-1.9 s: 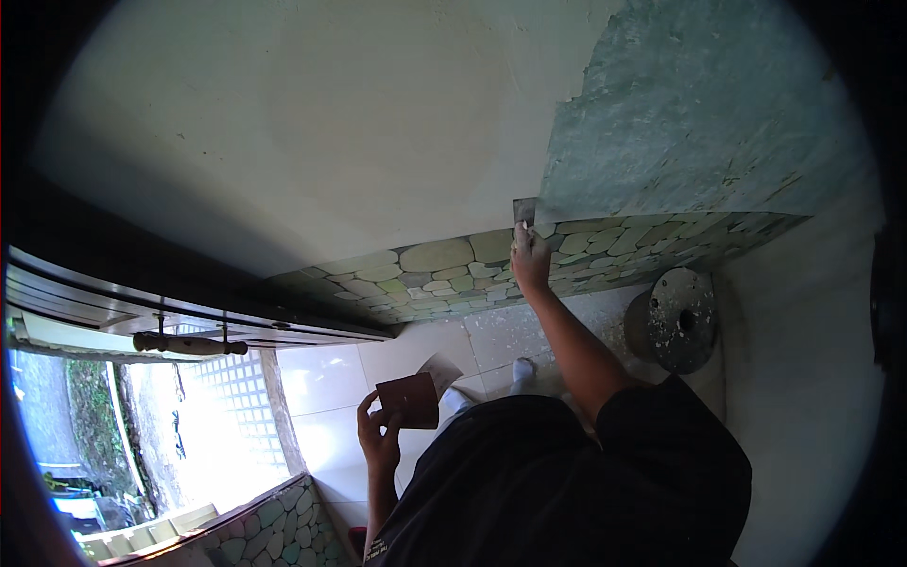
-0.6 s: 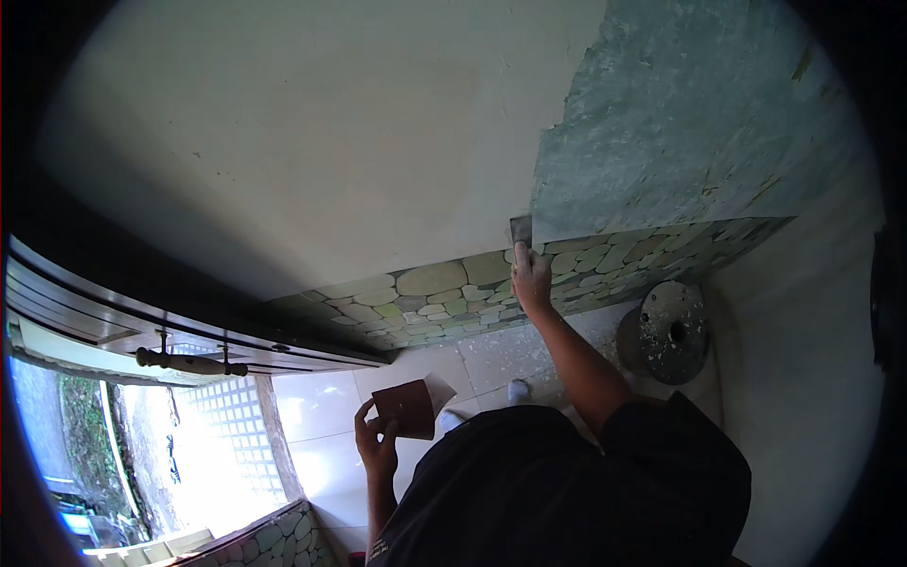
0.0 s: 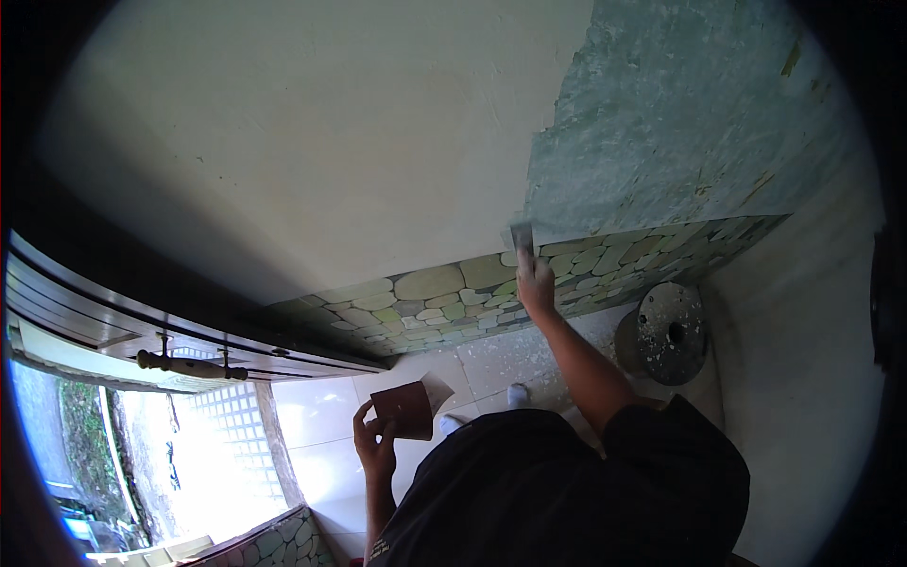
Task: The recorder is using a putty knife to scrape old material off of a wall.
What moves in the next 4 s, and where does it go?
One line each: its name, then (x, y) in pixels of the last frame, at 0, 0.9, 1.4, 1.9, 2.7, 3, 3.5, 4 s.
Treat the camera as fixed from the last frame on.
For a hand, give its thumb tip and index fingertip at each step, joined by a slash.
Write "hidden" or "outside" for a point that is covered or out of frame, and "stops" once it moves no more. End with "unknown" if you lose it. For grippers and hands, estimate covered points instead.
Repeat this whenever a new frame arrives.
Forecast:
putty knife with black and yellow handle: (524, 251) (521, 213) (524, 221) (528, 242) (528, 226) (523, 183) (533, 191) (535, 229)
folded reddish-brown sandpaper: (405, 410) (406, 406) (401, 405) (404, 399) (403, 396) (401, 401) (399, 401) (387, 401)
left hand: (394, 425)/(389, 414) (395, 417)/(372, 396) (389, 418)/(366, 394) (390, 413)/(369, 389) (388, 408)/(368, 385) (391, 411)/(370, 388) (387, 411)/(365, 387) (372, 412)/(352, 390)
right hand: (520, 249)/(521, 274) (519, 219)/(514, 244) (520, 222)/(513, 253) (521, 239)/(522, 265) (507, 237)/(511, 224) (520, 187)/(515, 215) (523, 194)/(520, 224) (518, 226)/(520, 254)

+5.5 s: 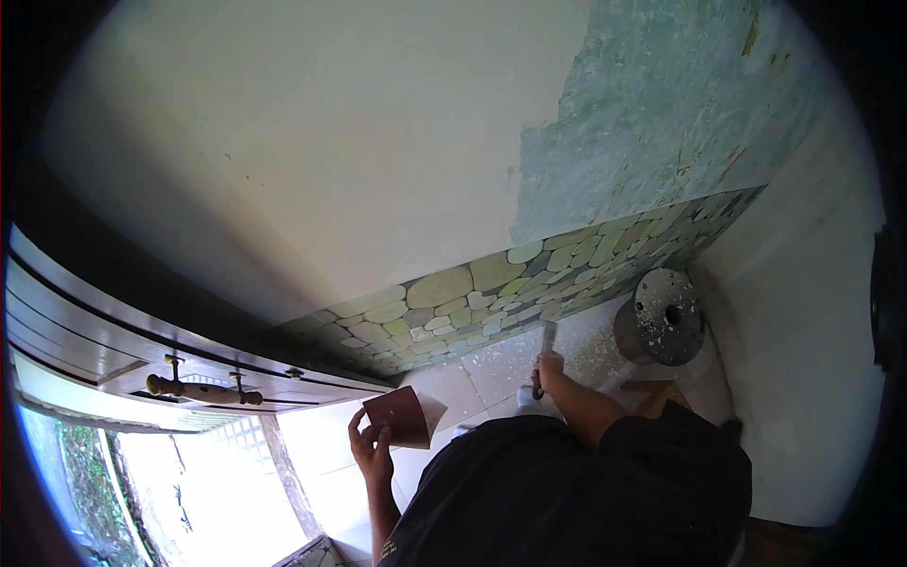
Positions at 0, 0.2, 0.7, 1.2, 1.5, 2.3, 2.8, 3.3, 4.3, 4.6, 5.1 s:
putty knife with black and yellow handle: (544, 357) (549, 329) (552, 178) (554, 163) (559, 168) (573, 134) (586, 108) (586, 87) (597, 66) (606, 52) (608, 58)
folded reddish-brown sandpaper: (401, 418) (405, 414) (412, 404) (406, 411) (403, 410) (400, 407) (396, 411) (390, 389) (378, 413) (383, 401) (398, 402)
left hand: (388, 429)/(363, 410) (391, 425)/(367, 405) (398, 417)/(375, 397) (391, 421)/(370, 401) (393, 422)/(370, 402) (387, 419)/(366, 398) (381, 419)/(357, 400) (376, 400)/(354, 378) (366, 425)/(350, 407) (371, 406)/(355, 386) (384, 410)/(368, 389)
right hand: (540, 344)/(536, 357) (547, 314)/(542, 330) (548, 166)/(543, 204) (549, 144)/(543, 182) (553, 141)/(548, 181) (568, 104)/(566, 146) (578, 74)/(578, 123) (581, 58)/(582, 106) (593, 31)/(596, 76) (597, 17)/(603, 64) (606, 28)/(613, 76)

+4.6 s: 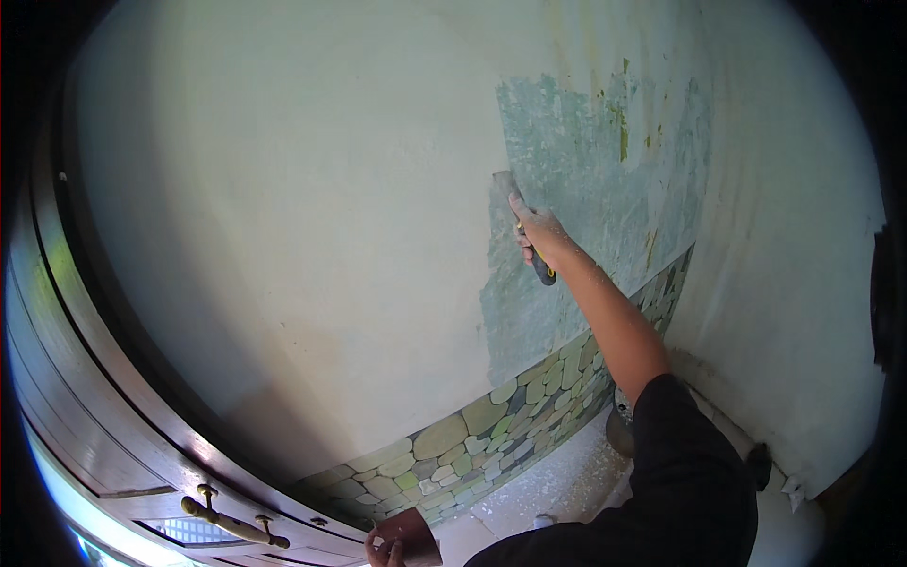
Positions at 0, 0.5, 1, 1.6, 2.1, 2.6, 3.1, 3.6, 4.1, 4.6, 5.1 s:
putty knife with black and yellow handle: (522, 221) (524, 226) (540, 241) (525, 265) (520, 243) (591, 495) (593, 480) (596, 462) (559, 337) (537, 258) (517, 194)
folded reddish-brown sandpaper: (408, 539) (424, 534) (414, 529) (419, 540) (434, 542) (451, 547) (529, 523) (549, 533) (499, 546) (448, 537) (446, 511)
left hand: (398, 544)/(379, 530) (412, 542)/(393, 527) (402, 534)/(382, 520) (406, 542)/(387, 527) (421, 546)/(404, 534) (441, 553)/(428, 543) (519, 529)/(501, 515) (538, 535)/(520, 521) (487, 553)/(467, 540) (436, 541)/(416, 526) (435, 513)/(415, 498)
right hand: (511, 198)/(522, 230) (517, 204)/(530, 237) (528, 217)/(539, 247) (515, 243)/(526, 273) (512, 223)/(521, 259) (575, 480)/(580, 494) (606, 494)/(607, 500) (595, 468)/(591, 460) (563, 375)/(559, 339) (541, 286)/(547, 250) (529, 224)/(525, 197)

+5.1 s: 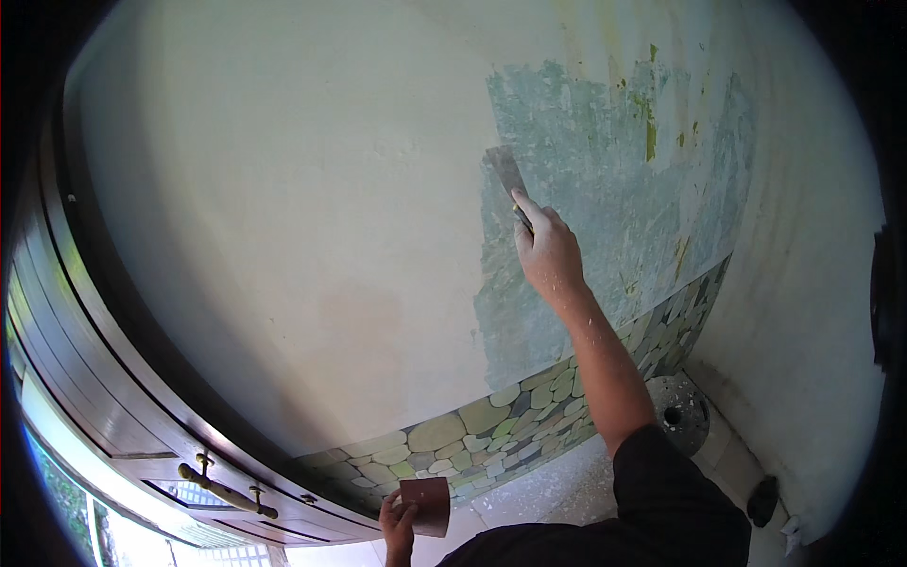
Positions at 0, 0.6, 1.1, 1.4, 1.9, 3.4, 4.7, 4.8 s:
putty knife with black and yellow handle: (514, 196) (517, 200) (513, 191) (512, 169) (505, 137) (500, 187) (599, 534) (613, 553)
folded reddish-brown sandpaper: (425, 506) (445, 503) (449, 507) (450, 504) (447, 508) stops
left hand: (413, 507)/(398, 490) (435, 505)/(421, 488) (437, 507)/(424, 489) (438, 506)/(425, 489) (435, 509)/(423, 492) (429, 514)/(414, 497) (432, 514)/(424, 495) (431, 510)/(424, 491)
right hand: (525, 229)/(524, 199) (527, 224)/(524, 195) (524, 214)/(521, 183) (520, 196)/(516, 165) (513, 167)/(511, 139) (512, 222)/(507, 188) (597, 539)/(603, 536) (607, 551)/(612, 552)

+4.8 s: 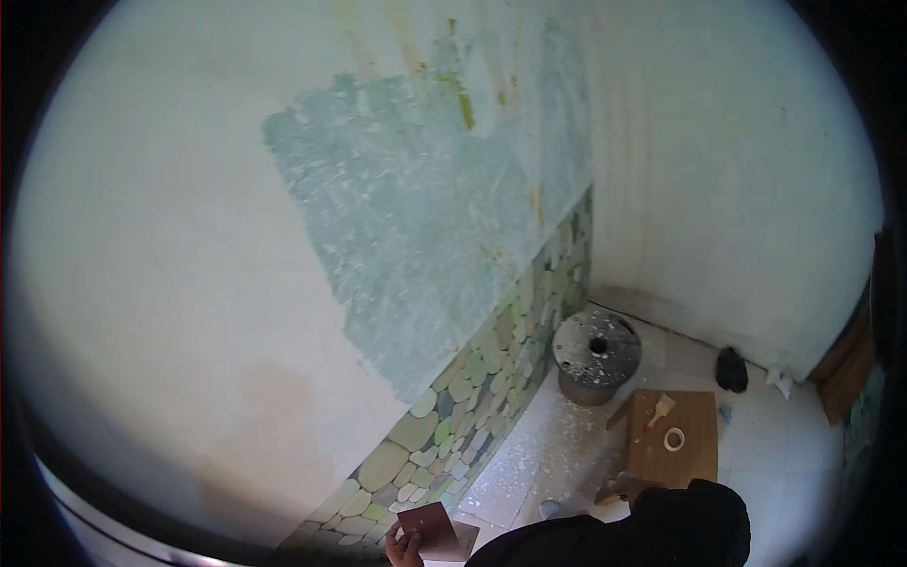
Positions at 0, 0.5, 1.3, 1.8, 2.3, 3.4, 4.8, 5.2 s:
putty knife with black and yellow handle: (612, 488) (609, 486) (620, 438) (568, 406) (533, 376) (505, 383) (494, 335) (501, 342)
folded reddish-brown sandpaper: (429, 530) (455, 508) (481, 478) (496, 474) (476, 482) (430, 495) (422, 503) (422, 505)
left hand: (418, 535)/(402, 522) (443, 514)/(433, 498) (473, 491)/(451, 483) (489, 482)/(468, 477) (470, 496)/(449, 490) (424, 512)/(406, 503) (415, 516)/(398, 507) (417, 521)/(401, 512)
right hand: (605, 488)/(611, 487) (610, 489)/(620, 481) (609, 444)/(608, 443) (573, 408)/(566, 404) (549, 363)/(546, 357) (513, 358)/(518, 360) (499, 363)/(502, 327) (504, 370)/(504, 338)

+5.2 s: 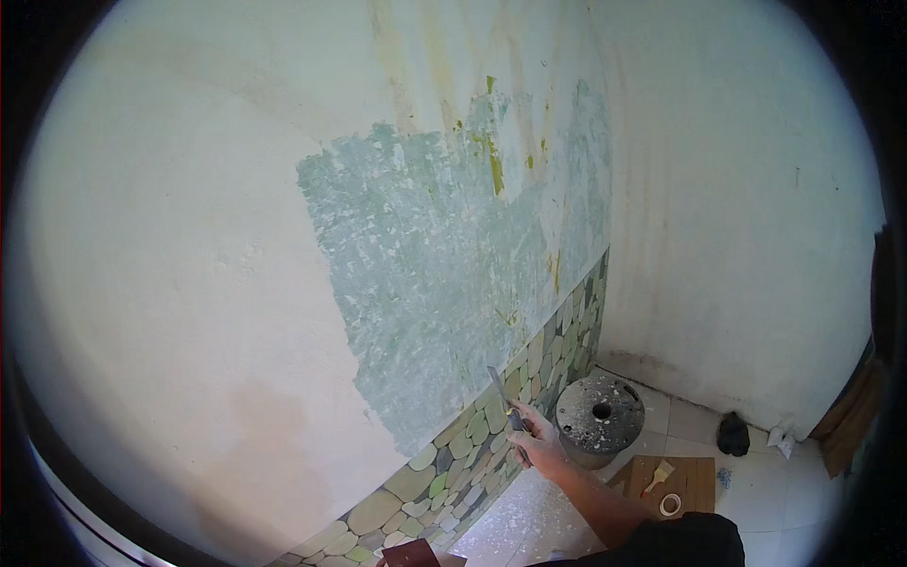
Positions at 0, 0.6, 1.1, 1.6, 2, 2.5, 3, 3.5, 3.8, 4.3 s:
putty knife with black and yellow handle: (510, 408) (562, 364) (555, 222) (521, 146) (530, 126) (536, 123) (538, 117) (533, 105) (533, 94) (531, 101)
folded reddish-brown sandpaper: (411, 554) (445, 518) (509, 473) (480, 483) (483, 465) (504, 432) (518, 414) (511, 429) stops
left hand: outside/(388, 559) (440, 532)/(437, 527) (501, 484)/(491, 478) (480, 495)/(471, 491) (480, 482)/(475, 479) (502, 443)/(495, 441) (513, 424)/(505, 418) (507, 437)/(500, 432) stops
right hand: (510, 435)/(514, 404) (565, 386)/(562, 362) (562, 238)/(556, 222) (527, 155)/(524, 144) (535, 135)/(531, 127) (545, 132)/(538, 124) (545, 129)/(540, 122) (543, 118)/(537, 108) (540, 106)/(534, 98) (539, 113)/(533, 105)

